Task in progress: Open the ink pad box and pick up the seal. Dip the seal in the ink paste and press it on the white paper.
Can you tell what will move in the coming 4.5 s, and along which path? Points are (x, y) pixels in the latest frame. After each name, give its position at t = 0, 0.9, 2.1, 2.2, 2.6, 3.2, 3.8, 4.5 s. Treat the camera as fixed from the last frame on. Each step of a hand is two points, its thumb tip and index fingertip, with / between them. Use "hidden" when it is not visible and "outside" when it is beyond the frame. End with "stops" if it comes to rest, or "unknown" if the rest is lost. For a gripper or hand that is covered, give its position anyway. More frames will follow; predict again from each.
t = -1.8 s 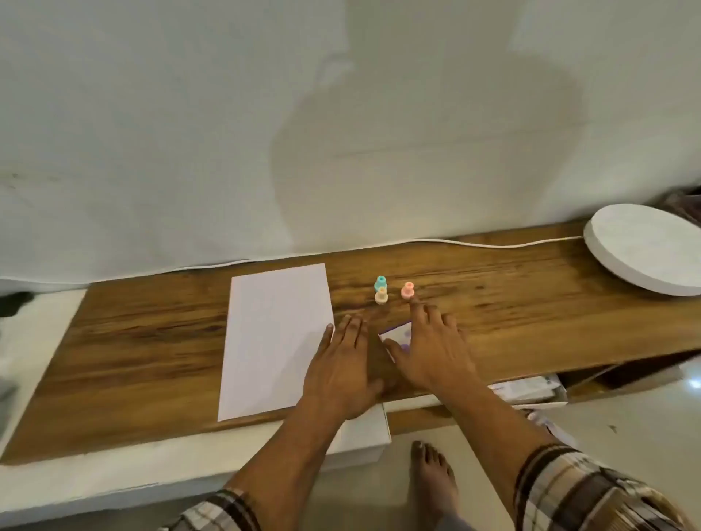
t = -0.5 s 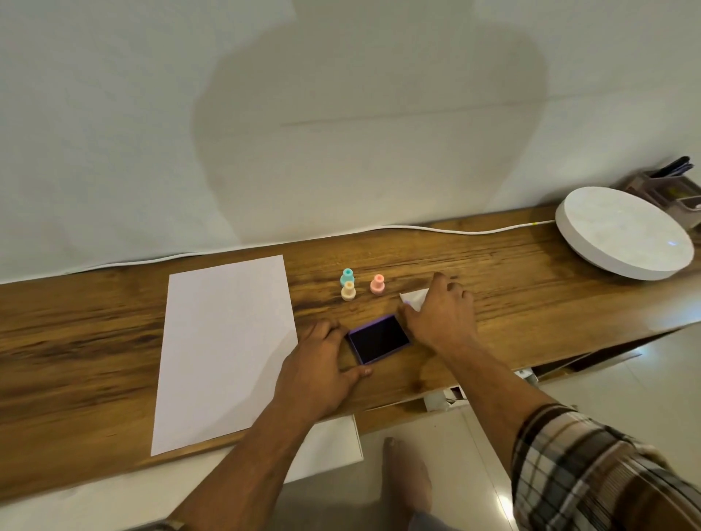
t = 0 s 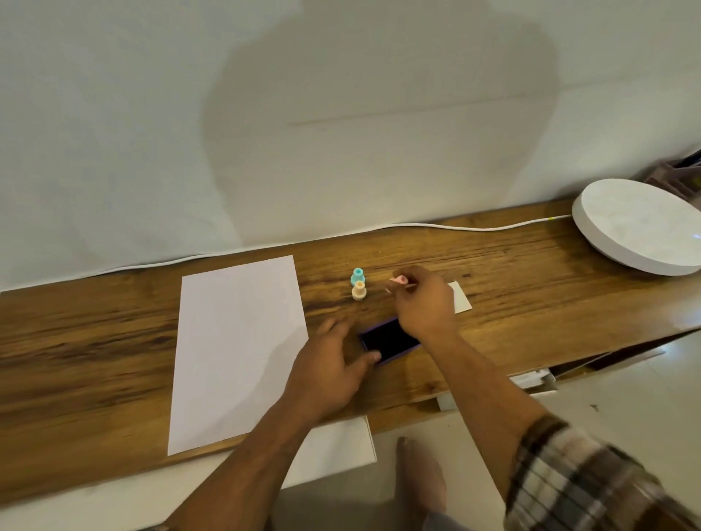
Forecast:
pink stamp: (402, 280) (375, 308) (375, 335) (375, 334) (370, 311) (269, 322) (192, 310) (191, 318)
pink stamp cap: (380, 297) (362, 310) (336, 321) (338, 322) (253, 322) (244, 367) (219, 379) (217, 380)
white paper sheet: (240, 350) (240, 350) (240, 350) (240, 350) (240, 350) (261, 388) (248, 388) (254, 388)
left hand: (379, 351)/(358, 312) (365, 315)/(357, 298) (342, 328)/(335, 313) (342, 329)/(335, 314) (258, 333)/(251, 312) (254, 370)/(240, 351) (222, 387)/(218, 367) (221, 389)/(215, 367)
right hand: (391, 284)/(398, 276) (374, 312)/(375, 297) (378, 333)/(375, 323) (377, 331)/(374, 323) (374, 319)/(375, 304) (275, 327)/(276, 306) (197, 309)/(199, 296) (196, 318)/(199, 301)

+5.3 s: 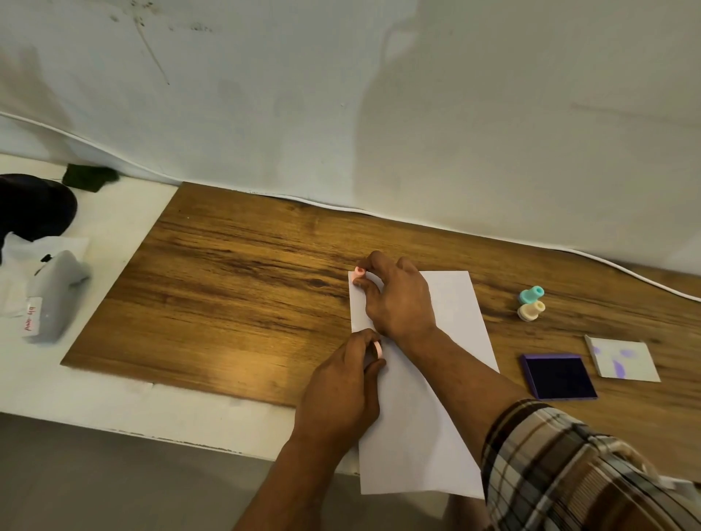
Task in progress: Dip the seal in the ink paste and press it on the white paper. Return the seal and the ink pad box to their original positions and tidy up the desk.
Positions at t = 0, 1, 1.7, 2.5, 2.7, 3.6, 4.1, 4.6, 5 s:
pink stamp: (359, 274) (515, 275) (513, 332) (518, 341) (525, 341) (570, 332) stops
pink stamp cap: (378, 349) (399, 313) (489, 336) (492, 338) (498, 337) (556, 336) stops
ink-stained white ink pad lid: (622, 359) (622, 359) (622, 359) (622, 359) (622, 359) (622, 359) (614, 356) (594, 378) (560, 374)
white paper sheet: (422, 373) (437, 373) stops
left hand: (380, 367)/(371, 343) (418, 330)/(405, 305) (502, 354)/(492, 329) (508, 353)/(495, 329) (515, 354)/(499, 323) (552, 412)/(524, 341) (560, 406)/(527, 333) (548, 406)/(528, 323) (554, 398)/(538, 316)
right hand: (358, 276)/(363, 265) (523, 290)/(526, 269) (516, 341)/(523, 318) (514, 346)/(521, 327) (519, 344)/(529, 328) (568, 330)/(579, 316) (596, 345)/(663, 333) (562, 373)/(640, 351) (527, 369)/(597, 349)

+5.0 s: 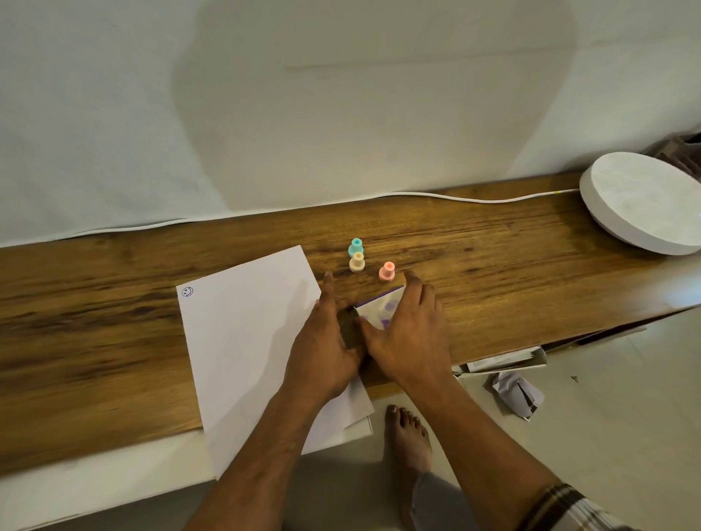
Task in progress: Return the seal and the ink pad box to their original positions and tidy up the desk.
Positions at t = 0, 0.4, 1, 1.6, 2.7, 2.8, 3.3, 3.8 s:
white paper sheet: (269, 350) (269, 350) (269, 350) (258, 354) (245, 348) (245, 355) (246, 320) (255, 302)
left hand: (377, 334)/(336, 270) (377, 333)/(334, 268) (283, 319)/(247, 287) (220, 330)/(176, 317) (187, 314)/(194, 294) (193, 317)/(202, 295) (173, 305)/(167, 288) (181, 288)/(172, 287)
right hand: (357, 317)/(407, 277) (358, 316)/(411, 281) (316, 306)/(342, 270) (269, 338)/(296, 296) (297, 276)/(301, 276) (294, 281)/(295, 281) (310, 273)/(317, 250) (311, 264)/(322, 254)

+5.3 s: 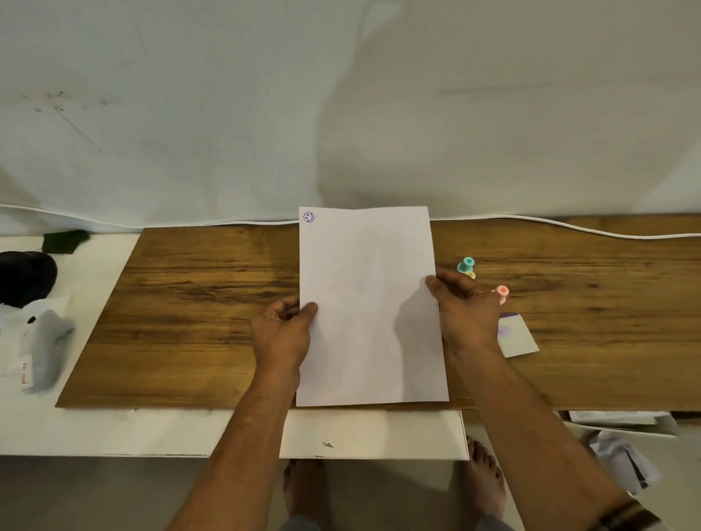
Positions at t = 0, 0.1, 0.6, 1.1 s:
white paper sheet: (370, 307) (364, 309) (362, 321) (359, 324)
left hand: (313, 304)/(306, 299) (310, 305)/(301, 300) (311, 319)/(291, 301) (311, 325)/(310, 312)
right hand: (431, 277)/(436, 268) (423, 291)/(428, 276) (416, 320)/(419, 286) (405, 334)/(402, 311)

